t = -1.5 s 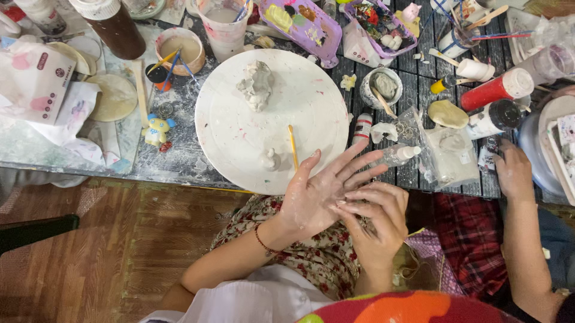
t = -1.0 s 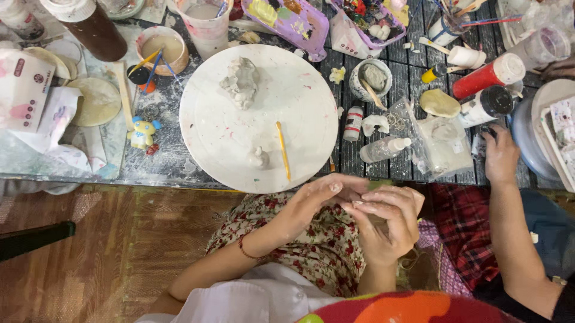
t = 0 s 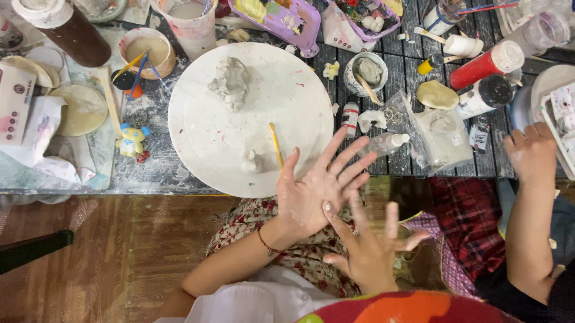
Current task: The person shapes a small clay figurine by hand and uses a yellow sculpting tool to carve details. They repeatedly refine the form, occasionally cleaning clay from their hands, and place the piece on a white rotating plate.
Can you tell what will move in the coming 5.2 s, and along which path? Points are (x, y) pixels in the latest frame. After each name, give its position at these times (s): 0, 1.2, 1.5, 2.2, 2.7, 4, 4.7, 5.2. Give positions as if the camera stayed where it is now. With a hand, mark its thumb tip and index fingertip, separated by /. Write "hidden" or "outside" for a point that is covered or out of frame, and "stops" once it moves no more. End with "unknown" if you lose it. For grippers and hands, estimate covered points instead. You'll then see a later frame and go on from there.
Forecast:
left hand: (296, 149)/(348, 130) (307, 160)/(361, 141) (293, 154)/(346, 135) (302, 151)/(354, 136) (305, 153)/(357, 138) (323, 134)/(382, 123) (315, 125)/(370, 107) (319, 130)/(372, 110)
right hand: (321, 255)/(328, 206) (317, 252)/(323, 208) (317, 259)/(324, 215) (328, 244)/(337, 204) (333, 245)/(337, 211) (331, 241)/(335, 193) (346, 236)/(342, 196) (351, 235)/(344, 201)

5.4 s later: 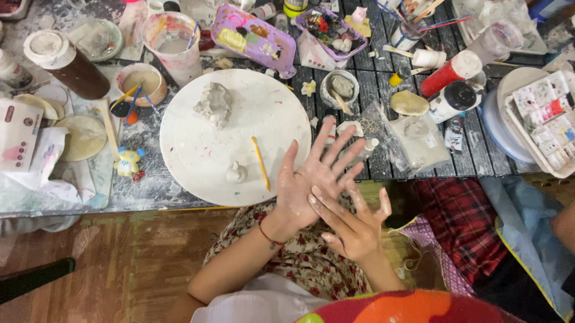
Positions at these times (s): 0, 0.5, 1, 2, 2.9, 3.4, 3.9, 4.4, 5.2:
yellow sculpting tool: (261, 163) (261, 163) (261, 163) (362, 199) (325, 222) (324, 221) (326, 225) (331, 214) (316, 218)
thin clay strip: hidden (290, 187) (216, 160) (300, 187) (300, 190) (299, 190) (299, 190) (290, 188) (289, 188)
left hand: (294, 140)/(333, 118) (266, 126)/(313, 101) (166, 118)/(200, 77) (272, 136)/(316, 113) (268, 141)/(316, 118) (268, 143)/(315, 121) (265, 143)/(316, 120) (255, 138)/(303, 112) (254, 139)/(303, 113)
right hand: (324, 229)/(316, 198) (319, 212)/(302, 175) (261, 169)/(272, 158) (352, 200)/(361, 195) (322, 222)/(339, 221) (318, 217)/(332, 215) (319, 223)/(330, 221) (326, 210)/(342, 205) (312, 212)/(324, 209)

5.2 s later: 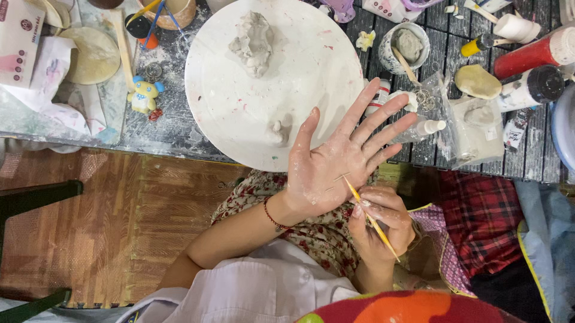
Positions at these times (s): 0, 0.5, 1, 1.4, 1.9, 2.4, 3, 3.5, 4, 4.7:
yellow sculpting tool: (371, 219) (367, 216) (388, 220) (361, 128) (312, 86) stops
left hand: (314, 107)/(380, 82) (313, 109)/(380, 83) (319, 104)/(379, 82) (247, 36)/(323, 5) outside outside outside outside (283, 157)/(263, 94) (276, 149)/(266, 105)
right hand: (356, 204)/(372, 204) (351, 203)/(367, 203) (367, 205)/(386, 203) (354, 123)/(359, 105) (316, 111)/(312, 74) (311, 117)/(300, 92) (312, 114)/(304, 86) (323, 125)/(313, 110) (301, 136)/(312, 106) (306, 119)/(303, 104)

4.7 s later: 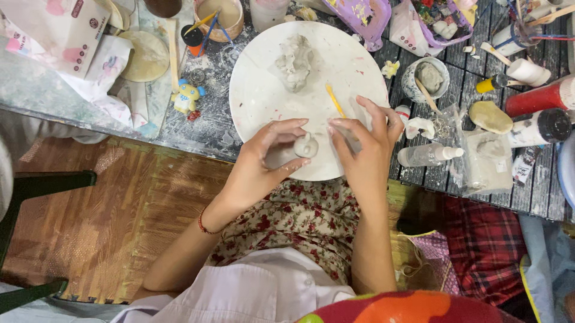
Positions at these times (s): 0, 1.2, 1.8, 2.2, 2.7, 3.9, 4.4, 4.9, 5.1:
small clay figurine: (305, 146) (332, 169) (338, 173) (345, 189) (351, 192) (354, 196) stops
left hand: (307, 162)/(305, 122) (321, 184)/(332, 140) (331, 191)/(337, 146) (333, 203)/(347, 156) (340, 209)/(351, 164) (345, 210)/(357, 166) (345, 211)/(359, 167) (343, 208)/(357, 164) (343, 206)/(356, 163)
right hand: (334, 138)/(334, 125) (362, 128)/(365, 125) (375, 184)/(404, 181) (389, 195)/(415, 195) (384, 199)/(416, 198) (370, 198)/(400, 196) (372, 199)/(399, 193) (372, 198)/(383, 195) (384, 196)/(387, 194)

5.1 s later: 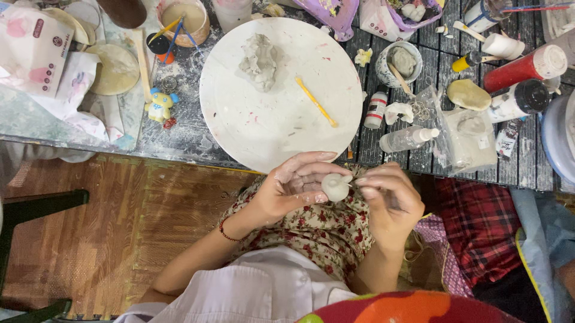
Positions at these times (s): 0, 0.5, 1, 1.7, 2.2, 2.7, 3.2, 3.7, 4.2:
small clay figurine: (335, 187) (334, 174) (339, 176) (344, 179) (343, 180) (343, 179) (354, 203) (356, 214) (356, 215)
clear spray bottle: (407, 139) (405, 141) (368, 207) (389, 209) (394, 217) (412, 147) stops
left hand: (322, 199)/(332, 155) (323, 186)/(329, 147) (327, 187)/(334, 151) (330, 189)/(338, 155) (332, 190)/(339, 156) (332, 189)/(341, 153) (338, 208)/(355, 171) (345, 218)/(363, 183) (345, 218)/(362, 182)
right hand: (363, 186)/(366, 183) (395, 138)/(433, 133) (372, 200)/(388, 182) (377, 197)/(400, 193) (380, 209)/(407, 204) (403, 147)/(447, 140) (376, 211)/(386, 207) (371, 224)/(383, 210) (371, 217)/(382, 208)

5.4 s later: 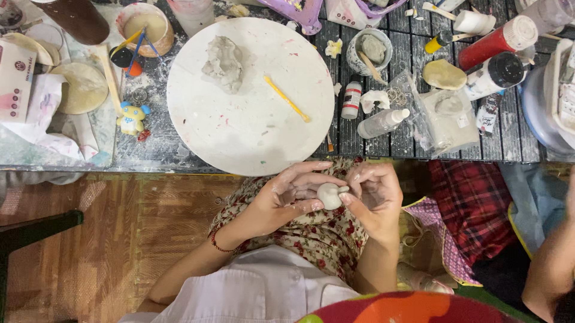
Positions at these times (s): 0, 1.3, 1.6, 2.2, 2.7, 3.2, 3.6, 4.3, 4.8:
yellow sculpting tool: (287, 99) (337, 105) (414, 183) (403, 222) (407, 226) (405, 222) (408, 225) stops
small clay figurine: (331, 196) (307, 172) (339, 182) (350, 208) (352, 213) (353, 216) stops
left hand: (319, 204)/(329, 165) (294, 186)/(307, 147) (327, 194)/(344, 160) (347, 219)/(364, 192) (346, 224)/(359, 189) (346, 222)/(362, 195) (346, 225)/(362, 197) stops
right hand: (340, 194)/(361, 179) (342, 122)/(343, 120) (404, 188)/(399, 184) (395, 223)/(403, 217) (396, 225)/(406, 219) (396, 223)/(405, 216) (399, 225)/(408, 218) (398, 229)/(407, 221) (399, 223)/(411, 217)

